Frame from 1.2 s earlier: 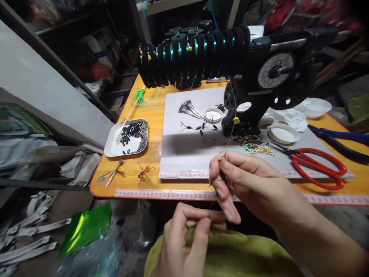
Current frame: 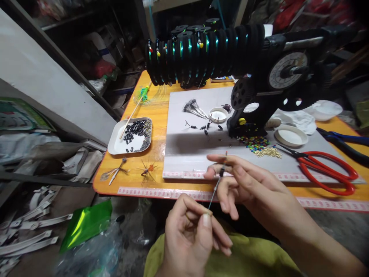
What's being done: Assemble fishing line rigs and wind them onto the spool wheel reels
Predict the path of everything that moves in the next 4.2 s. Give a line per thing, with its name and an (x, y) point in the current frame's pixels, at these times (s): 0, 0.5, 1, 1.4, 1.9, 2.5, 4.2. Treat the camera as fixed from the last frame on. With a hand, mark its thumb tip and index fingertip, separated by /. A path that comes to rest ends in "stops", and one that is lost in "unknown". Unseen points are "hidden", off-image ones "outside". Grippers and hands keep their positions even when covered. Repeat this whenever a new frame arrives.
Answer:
red-handled scissors: (316, 167) (316, 167) (316, 167) (316, 167) (316, 167) (316, 167) (313, 238)
fishing line rig with black sinker: (221, 172) (212, 169) (213, 176) (213, 173) (229, 179) (228, 172) (228, 171)
left hand: (210, 209)/(205, 221) (214, 221)/(212, 221) (217, 232)/(215, 234) (218, 220)/(218, 229) (216, 220)/(213, 229) (211, 217)/(213, 222) (227, 202)/(245, 214)
right hand: (231, 167)/(214, 160) (219, 222)/(209, 214) (239, 229)/(232, 216) (246, 192)/(239, 192) (229, 167)/(221, 179) (240, 168)/(218, 166) (312, 227)/(309, 190)

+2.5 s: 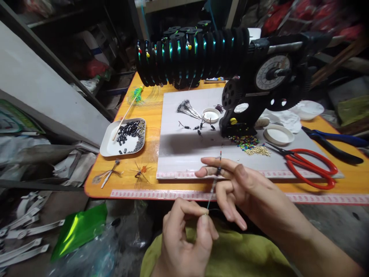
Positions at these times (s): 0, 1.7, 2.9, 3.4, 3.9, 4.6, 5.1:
red-handled scissors: (302, 163) (300, 231) hidden (361, 172) stops
fishing line rig with black sinker: (219, 171) (219, 170) (218, 172) (227, 178) (243, 162) (221, 177) (239, 170)
left hand: (203, 216)/(205, 221) (219, 200)/(236, 212) (213, 203)/(229, 216) (232, 216)/(237, 220) (255, 217)/(249, 233) (235, 203)/(236, 216) (233, 202)/(237, 217)
right hand: (230, 167)/(208, 165) (297, 221)/(294, 185) unknown

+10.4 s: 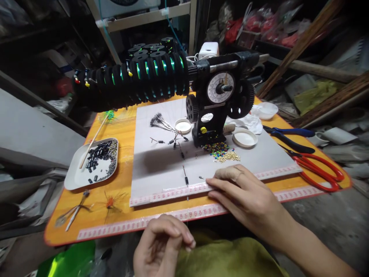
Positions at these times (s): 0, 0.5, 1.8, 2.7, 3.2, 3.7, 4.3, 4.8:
fishing line rig with black sinker: hidden (186, 184) (181, 182) (188, 196) (191, 204) (187, 206) (192, 200) (198, 191)
small brass swivel: hidden (203, 221) hidden hidden (198, 232) (199, 233) hidden hidden
right hand: (217, 190)/(207, 181) (206, 220)/(204, 212) (201, 238)/(193, 227) (214, 241)/(217, 253) (202, 227)/(207, 224) (201, 227)/(210, 223) (212, 223)/(208, 217) (227, 223)/(234, 220)

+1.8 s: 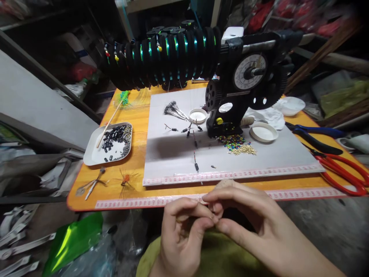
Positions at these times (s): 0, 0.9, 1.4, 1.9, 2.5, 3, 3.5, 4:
fishing line rig with black sinker: (197, 166) (201, 180) (204, 188) (200, 189) (206, 184) (215, 175) hidden hidden
left hand: (205, 220)/(196, 204) (204, 213)/(214, 212) (207, 217)/(204, 204) (212, 224)/(213, 203) (201, 210)/(202, 201) (227, 211)/(225, 186) (218, 194)/(230, 183) (207, 195)/(215, 198)
right hand: (214, 218)/(207, 207) (228, 222)/(231, 232) (215, 209)/(219, 208) (214, 209)/(222, 207) (224, 207)/(223, 200) (243, 207)/(253, 203) (233, 180)/(241, 168) (239, 199)/(227, 198)

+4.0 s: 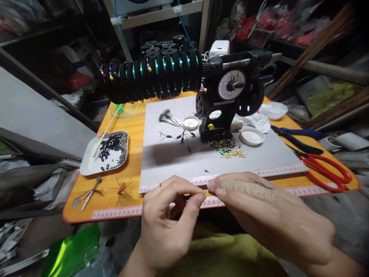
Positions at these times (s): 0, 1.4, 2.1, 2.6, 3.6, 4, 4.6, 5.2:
fishing line rig with black sinker: hidden hidden hidden (188, 186) hidden hidden hidden (186, 175)
small brass swivel: hidden (217, 196) hidden hidden hidden (198, 184) (197, 181) hidden
left hand: (199, 199)/(205, 201) (210, 198)/(219, 198) (197, 185)/(199, 188) (202, 188)/(202, 192) (200, 187)/(193, 187) (200, 184)/(194, 188) (199, 183)/(192, 188) (193, 188)/(195, 192)
right hand: (228, 202)/(214, 201) (223, 199)/(237, 187) (208, 187)/(203, 188) (212, 201)/(212, 209) (203, 188)/(197, 187) (203, 185)/(197, 186) (203, 184)/(197, 187) (206, 195)/(196, 188)

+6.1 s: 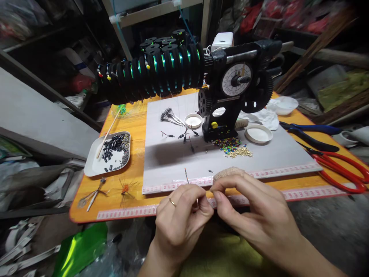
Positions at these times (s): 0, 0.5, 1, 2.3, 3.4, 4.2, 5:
fishing line rig with black sinker: (188, 182) (188, 179) (193, 180) (199, 183) (196, 170) (203, 170) (203, 171)
left hand: (202, 198)/(209, 198) (203, 198)/(205, 201) (200, 197)/(202, 204) (197, 195)/(202, 192) (186, 184)/(191, 184) stops
right hand: (217, 192)/(215, 197) (210, 195)/(209, 204) (211, 194)/(210, 205) (218, 192)/(213, 190) (210, 183)/(205, 182) (221, 182)/(215, 179) (221, 183)/(216, 180)

